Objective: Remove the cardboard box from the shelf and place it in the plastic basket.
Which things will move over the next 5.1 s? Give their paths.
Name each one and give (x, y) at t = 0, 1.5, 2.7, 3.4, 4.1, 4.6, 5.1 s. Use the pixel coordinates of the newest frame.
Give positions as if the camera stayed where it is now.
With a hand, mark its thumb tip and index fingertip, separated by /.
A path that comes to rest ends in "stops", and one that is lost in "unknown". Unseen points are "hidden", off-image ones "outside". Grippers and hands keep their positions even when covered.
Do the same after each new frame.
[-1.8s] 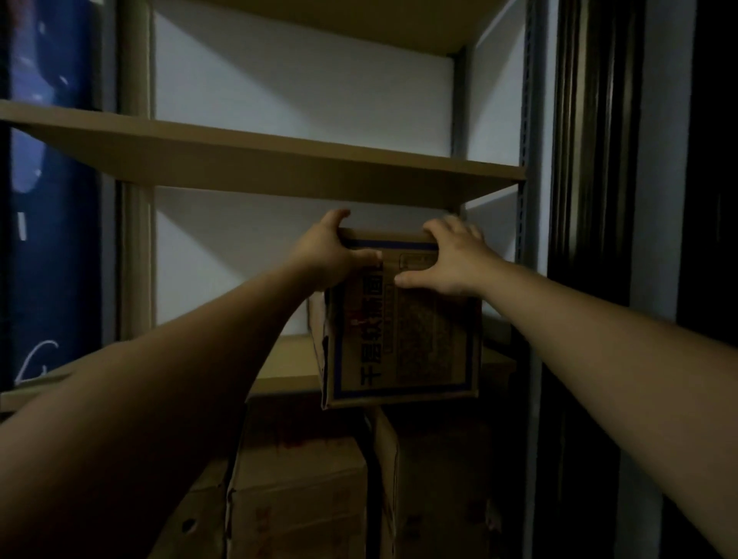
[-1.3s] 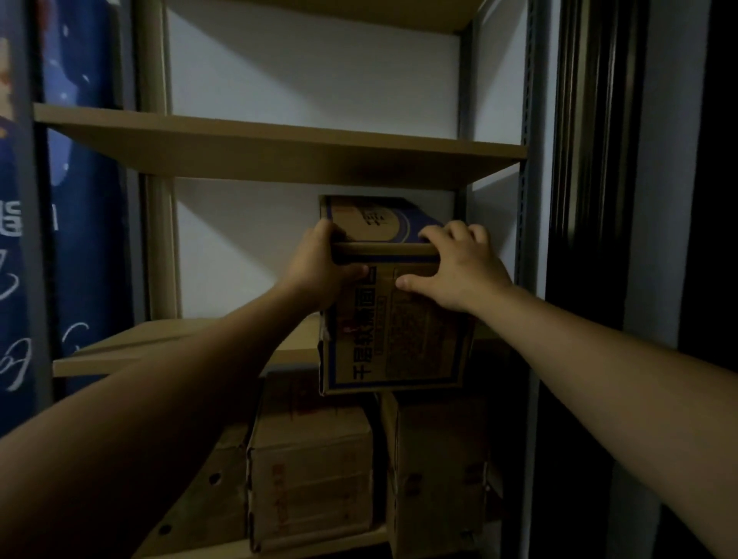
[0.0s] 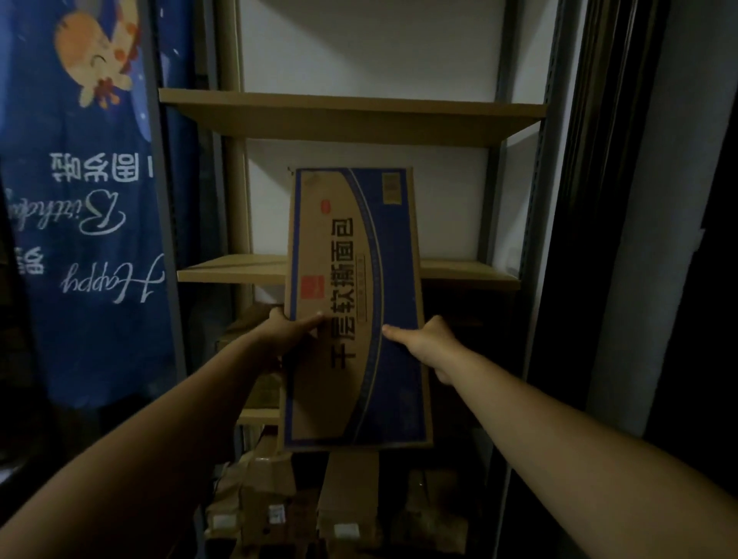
cardboard bread box with blue trim: (355, 308) (350, 262) (335, 227) (263, 234) outside outside (18, 418)
left hand: (323, 312)/(296, 311) (261, 255)/(270, 288) (258, 247)/(236, 202) (152, 270)/(125, 213) outside outside outside
right hand: (381, 326)/(415, 319) (421, 257)/(448, 226) (438, 224)/(418, 210) (379, 241)/(368, 220) outside (9, 403)/(69, 361) (54, 417)/(102, 393)

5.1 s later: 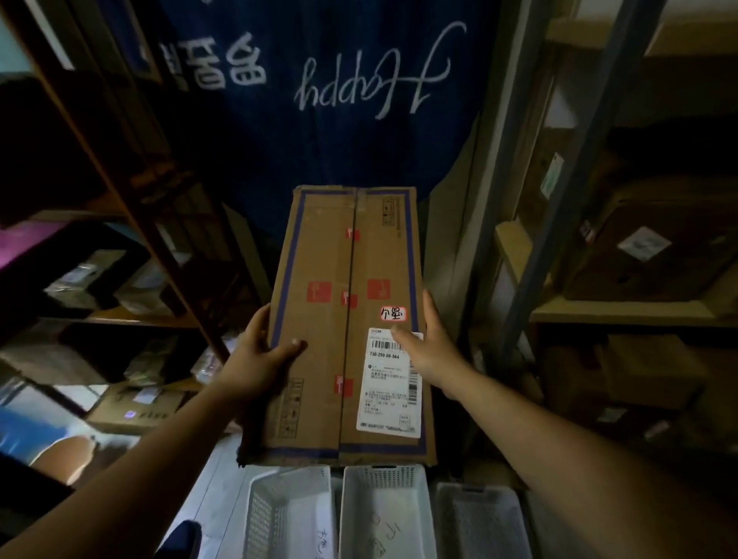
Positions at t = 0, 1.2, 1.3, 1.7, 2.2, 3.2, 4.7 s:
cardboard bread box with blue trim: (345, 325) (347, 402) (344, 403) (344, 395) (351, 398) (358, 388) (359, 376)
left hand: (303, 339)/(283, 304) (339, 399)/(325, 375) (337, 402)/(324, 373) (341, 409)/(332, 383) (305, 421)/(322, 381) (332, 374)/(325, 356) (309, 365)/(302, 318)
right hand: (390, 324)/(423, 285) (357, 395)/(368, 375) (357, 401)/(367, 380) (347, 416)/(359, 382) (359, 406)/(372, 374) (368, 375)/(386, 360) (424, 360)/(470, 320)

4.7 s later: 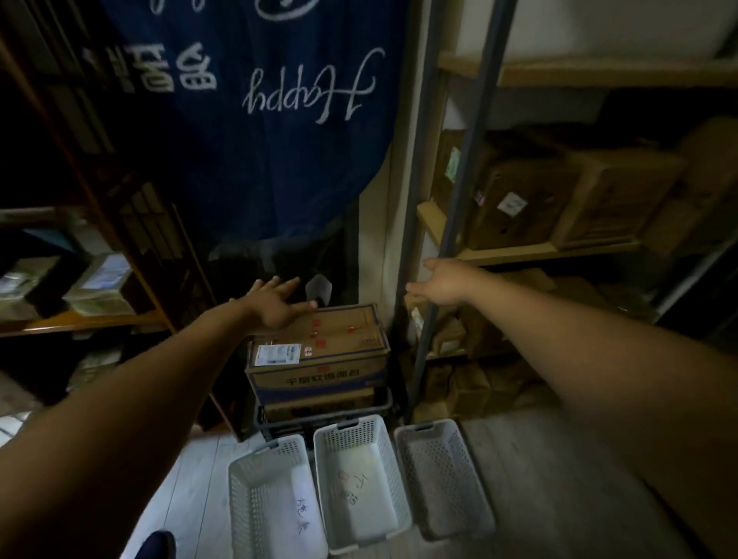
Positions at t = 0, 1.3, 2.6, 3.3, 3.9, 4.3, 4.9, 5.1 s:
cardboard box with green print: (695, 190) (695, 190) (718, 189) outside outside outside outside outside
left hand: (317, 303)/(297, 275) outside outside outside outside outside outside outside
right hand: (404, 280)/(426, 254) outside outside outside outside outside outside outside

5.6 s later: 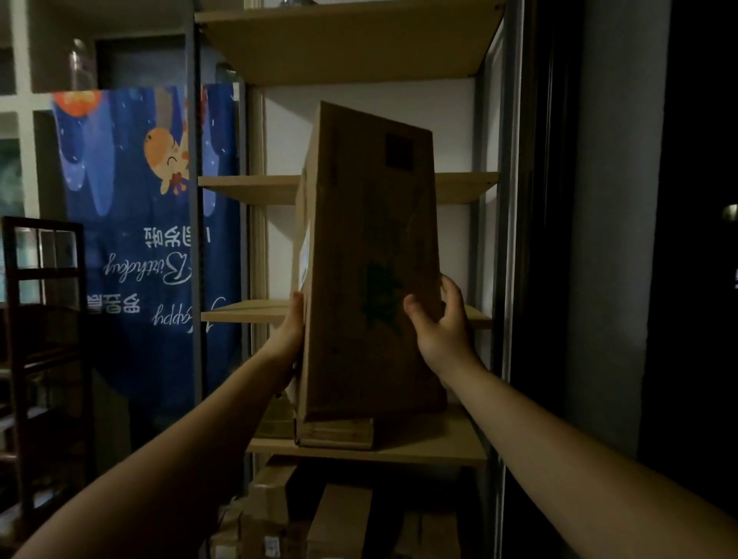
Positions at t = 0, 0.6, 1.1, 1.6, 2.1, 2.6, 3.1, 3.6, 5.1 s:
cardboard box with green print: (369, 265) (365, 284) (355, 284) (342, 286) (351, 269) (355, 273) (330, 295) (128, 381) (55, 407)
left hand: (307, 285)/(332, 314) (299, 314)/(307, 314) (290, 320)/(276, 326) (312, 329)/(269, 331) (296, 327)/(265, 304) (277, 337)/(246, 288) (251, 367)/(214, 311) (17, 453)/outside (1, 420)/(9, 397)
right hand: (408, 294)/(431, 269) (399, 304)/(421, 276) (410, 298)/(417, 262) (377, 299)/(400, 273) (419, 301)/(446, 264) (433, 306)/(478, 265) (409, 331)/(449, 292) (207, 405)/(266, 368) (82, 415)/(127, 405)

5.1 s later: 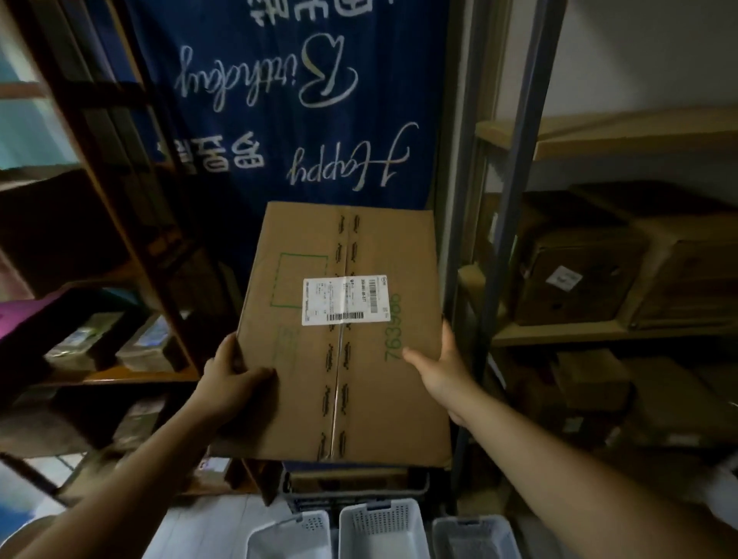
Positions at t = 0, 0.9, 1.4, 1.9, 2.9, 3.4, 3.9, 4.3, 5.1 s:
cardboard box with green print: (340, 334) (343, 392) (340, 389) (342, 384) (353, 378) stops
left hand: (274, 367)/(247, 328) (308, 397)/(298, 386) (354, 416)/(339, 389) (322, 392)/(325, 375) (311, 426)/(311, 380) (309, 392)/(290, 378) (302, 373)/(292, 357) (303, 376)/(289, 358) (305, 367)/(292, 354)
right hand: (401, 342)/(438, 315) (379, 389)/(398, 377) (357, 391)/(363, 366) (350, 397)/(359, 378) (361, 396)/(373, 374) (376, 382)/(401, 365) (374, 390)/(395, 374) (353, 435)/(364, 399) (362, 410)/(381, 392)

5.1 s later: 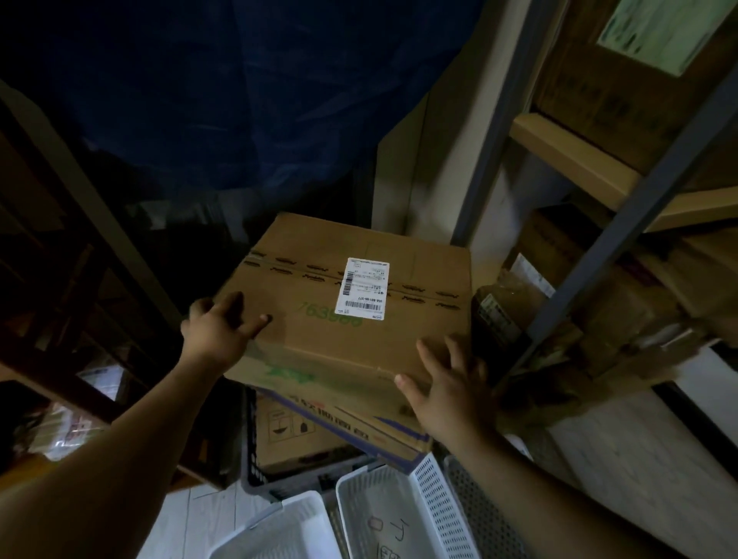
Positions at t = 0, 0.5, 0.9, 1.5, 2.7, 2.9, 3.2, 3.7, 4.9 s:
cardboard bread box with blue trim: (357, 429) (357, 429) (357, 429) (357, 429) (326, 425) (335, 423) (353, 430) (365, 437) (373, 426)
cardboard box with green print: (352, 317) (351, 318) (347, 319) (340, 325) (346, 319) (345, 315) (344, 317) (340, 327) (347, 323)
left hand: (265, 312)/(233, 292) (269, 299)/(236, 278) (245, 289)/(188, 281) (231, 315)/(215, 312) (273, 363)/(231, 339) (276, 368)/(229, 349) (283, 393)/(229, 386) (289, 418)/(230, 423) (344, 347)/(303, 313)
right hand: (397, 373)/(417, 335) (405, 405)/(414, 351) (398, 409)/(413, 362) (396, 414)/(432, 383) (402, 423)/(435, 404) (405, 416)/(429, 390) (422, 402)/(445, 367) (426, 400)/(444, 357) (376, 342)/(385, 303)

